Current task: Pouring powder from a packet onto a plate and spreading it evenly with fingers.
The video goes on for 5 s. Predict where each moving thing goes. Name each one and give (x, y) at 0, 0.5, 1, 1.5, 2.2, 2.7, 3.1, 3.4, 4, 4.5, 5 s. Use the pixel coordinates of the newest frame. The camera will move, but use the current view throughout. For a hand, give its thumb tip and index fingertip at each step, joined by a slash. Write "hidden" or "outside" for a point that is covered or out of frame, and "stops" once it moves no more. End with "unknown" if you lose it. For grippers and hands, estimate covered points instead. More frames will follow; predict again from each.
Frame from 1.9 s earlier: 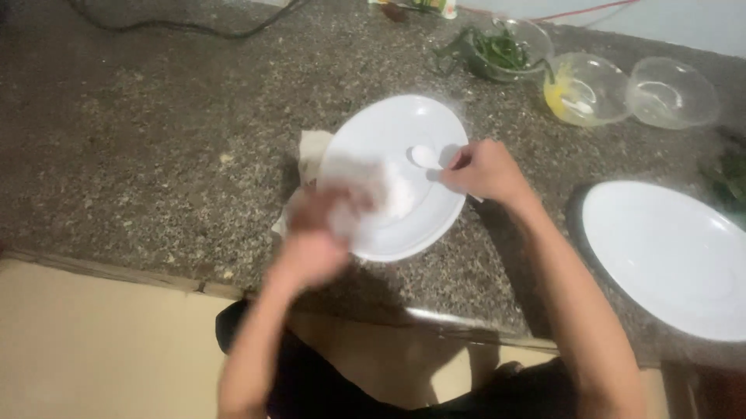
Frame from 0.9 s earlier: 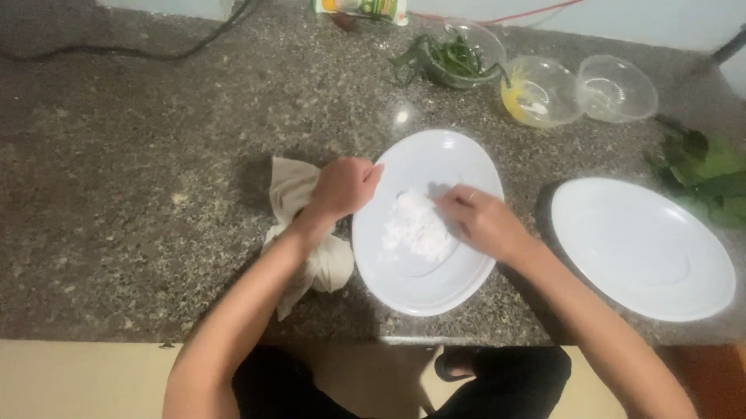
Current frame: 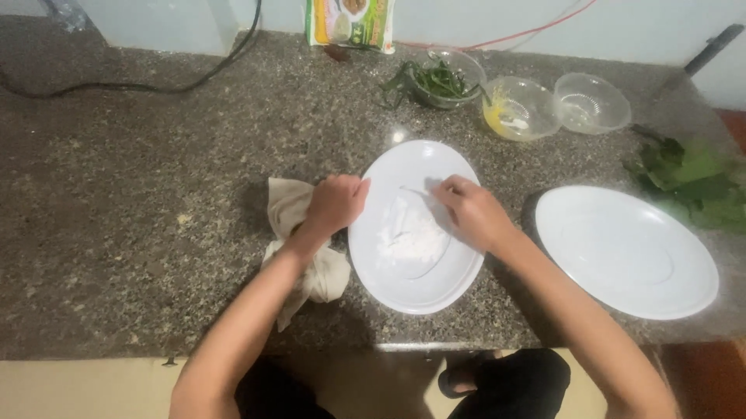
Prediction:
small white plastic spoon: (421, 190) (427, 200) (423, 200) (433, 222) (445, 190) (436, 190) (408, 218) (399, 259) (387, 280) (395, 279) (406, 259)
right hand: (442, 206)/(431, 195) (446, 225)/(432, 215) (442, 226)/(427, 214) (450, 243)/(440, 231) (463, 210)/(451, 201) (460, 209)/(448, 199) (435, 232)/(422, 227) (429, 275)/(419, 269) (413, 295)/(398, 283) (429, 296)/(410, 289) (432, 259)/(417, 261)

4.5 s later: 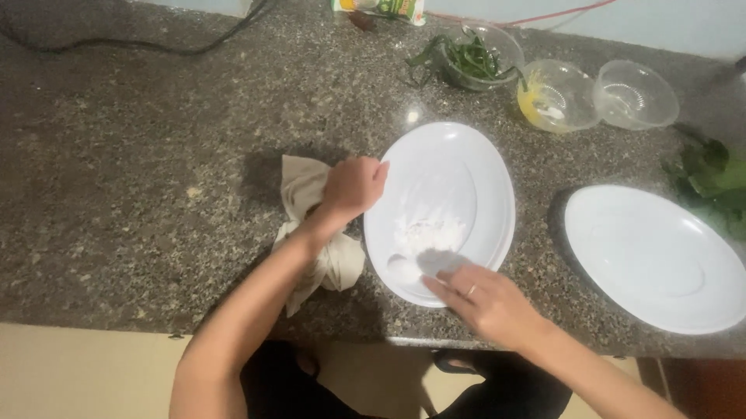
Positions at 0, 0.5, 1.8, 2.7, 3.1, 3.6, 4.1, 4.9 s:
small white plastic spoon: (413, 272) (427, 253) (426, 216) (423, 242) (439, 236) (448, 238) (455, 234) (456, 230)
right hand: (447, 293)/(427, 284) (455, 255)/(438, 257) (455, 226)/(443, 219) (457, 250)/(448, 249) (465, 247)/(448, 238) (481, 260)/(467, 247) (491, 253)/(473, 238) (477, 247)/(466, 235)

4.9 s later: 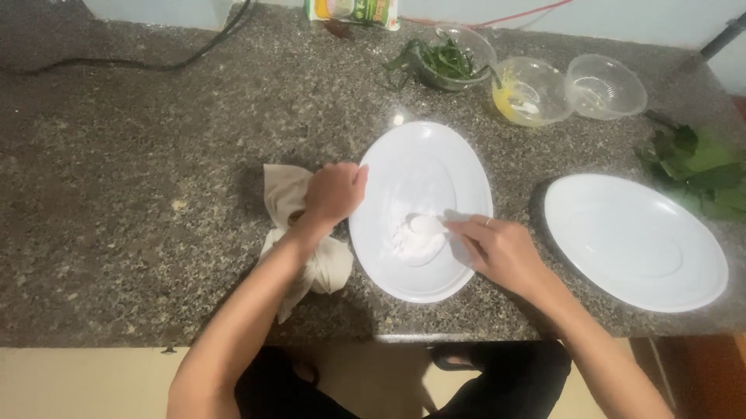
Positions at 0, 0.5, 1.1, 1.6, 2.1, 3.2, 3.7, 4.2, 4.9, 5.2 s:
small white plastic spoon: (437, 225) (438, 214) (418, 233) (422, 239) (430, 238) (427, 225) (453, 221) (450, 178) (424, 174) (422, 238)
right hand: (458, 240)/(447, 230) (461, 226)/(450, 217) (440, 243)/(429, 234) (445, 250)/(431, 244) (453, 247)/(438, 242) (450, 232)/(438, 229) (473, 225)/(460, 221) (470, 185)/(465, 181) (442, 183)/(434, 177) (448, 244)/(435, 242)

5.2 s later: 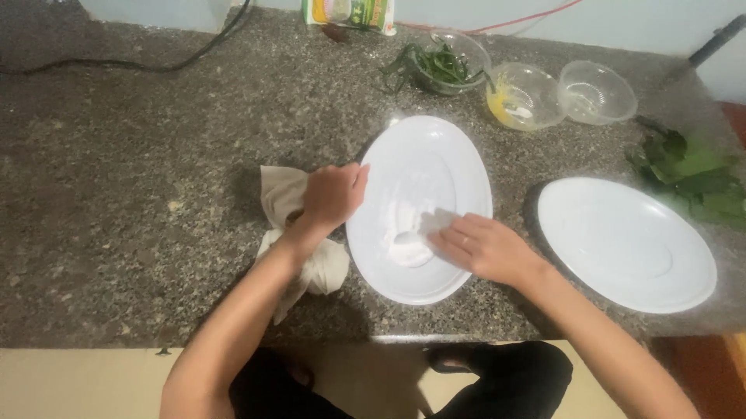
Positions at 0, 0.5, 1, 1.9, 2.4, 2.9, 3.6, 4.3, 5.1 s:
small white plastic spoon: (420, 239) (408, 231) (396, 213) (408, 187) (410, 189) (430, 193) (427, 225) (440, 195) (439, 206)
right hand: (445, 245)/(433, 243) (433, 237)/(414, 233) (427, 221)/(405, 217) (437, 205)/(420, 190) (444, 206)/(426, 191) (453, 212)/(436, 193) (440, 247)/(428, 224) (460, 212)/(451, 197) (458, 229)/(451, 211)

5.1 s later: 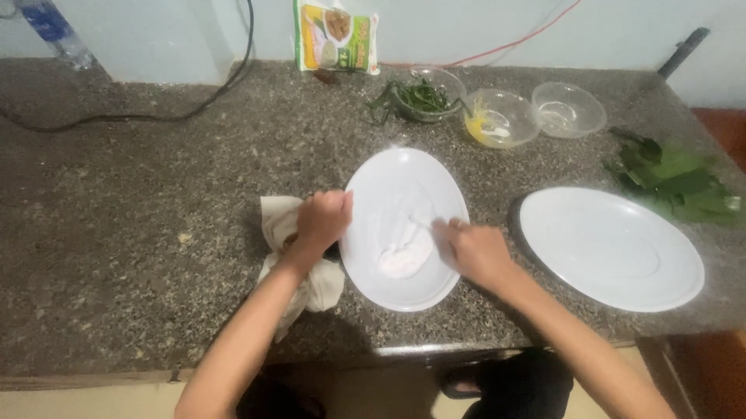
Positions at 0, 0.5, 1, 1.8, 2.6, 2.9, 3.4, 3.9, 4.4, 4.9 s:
small white plastic spoon: (423, 223) (408, 247) (418, 232) (396, 270) (388, 240) (386, 259) (388, 251) (418, 238) (416, 248) (418, 251)
right hand: (442, 243)/(435, 227) (429, 270)/(417, 254) (451, 257)/(437, 242) (422, 290)/(407, 277) (414, 248)/(399, 241) (409, 266)/(393, 260) (410, 256)/(396, 249) (447, 250)/(436, 242) (443, 251)/(435, 251) (445, 251)/(443, 254)

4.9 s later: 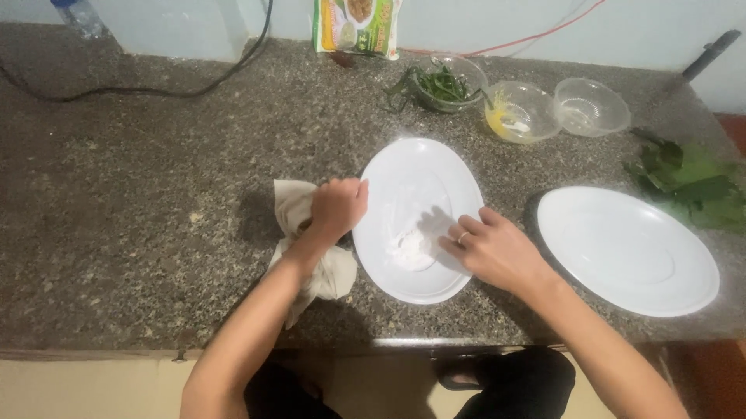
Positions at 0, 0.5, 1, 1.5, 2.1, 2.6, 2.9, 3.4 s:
small white plastic spoon: (434, 243) (429, 245) (435, 239) (440, 233) (430, 238) (444, 230) (450, 233) (442, 218)
left hand: (364, 184)/(352, 202) (364, 186)/(353, 203) (365, 187)/(353, 203) (364, 185)/(355, 201) (365, 185)/(354, 201) (370, 187)/(353, 201) (409, 183)/(392, 171) (447, 228)/(428, 224)
right hand: (462, 244)/(460, 247) (458, 243)/(452, 246) (469, 242)/(458, 243) (469, 246)/(450, 238) (462, 245)/(441, 239) (460, 239)/(455, 232) (465, 237)/(465, 232) (468, 220)/(458, 222)

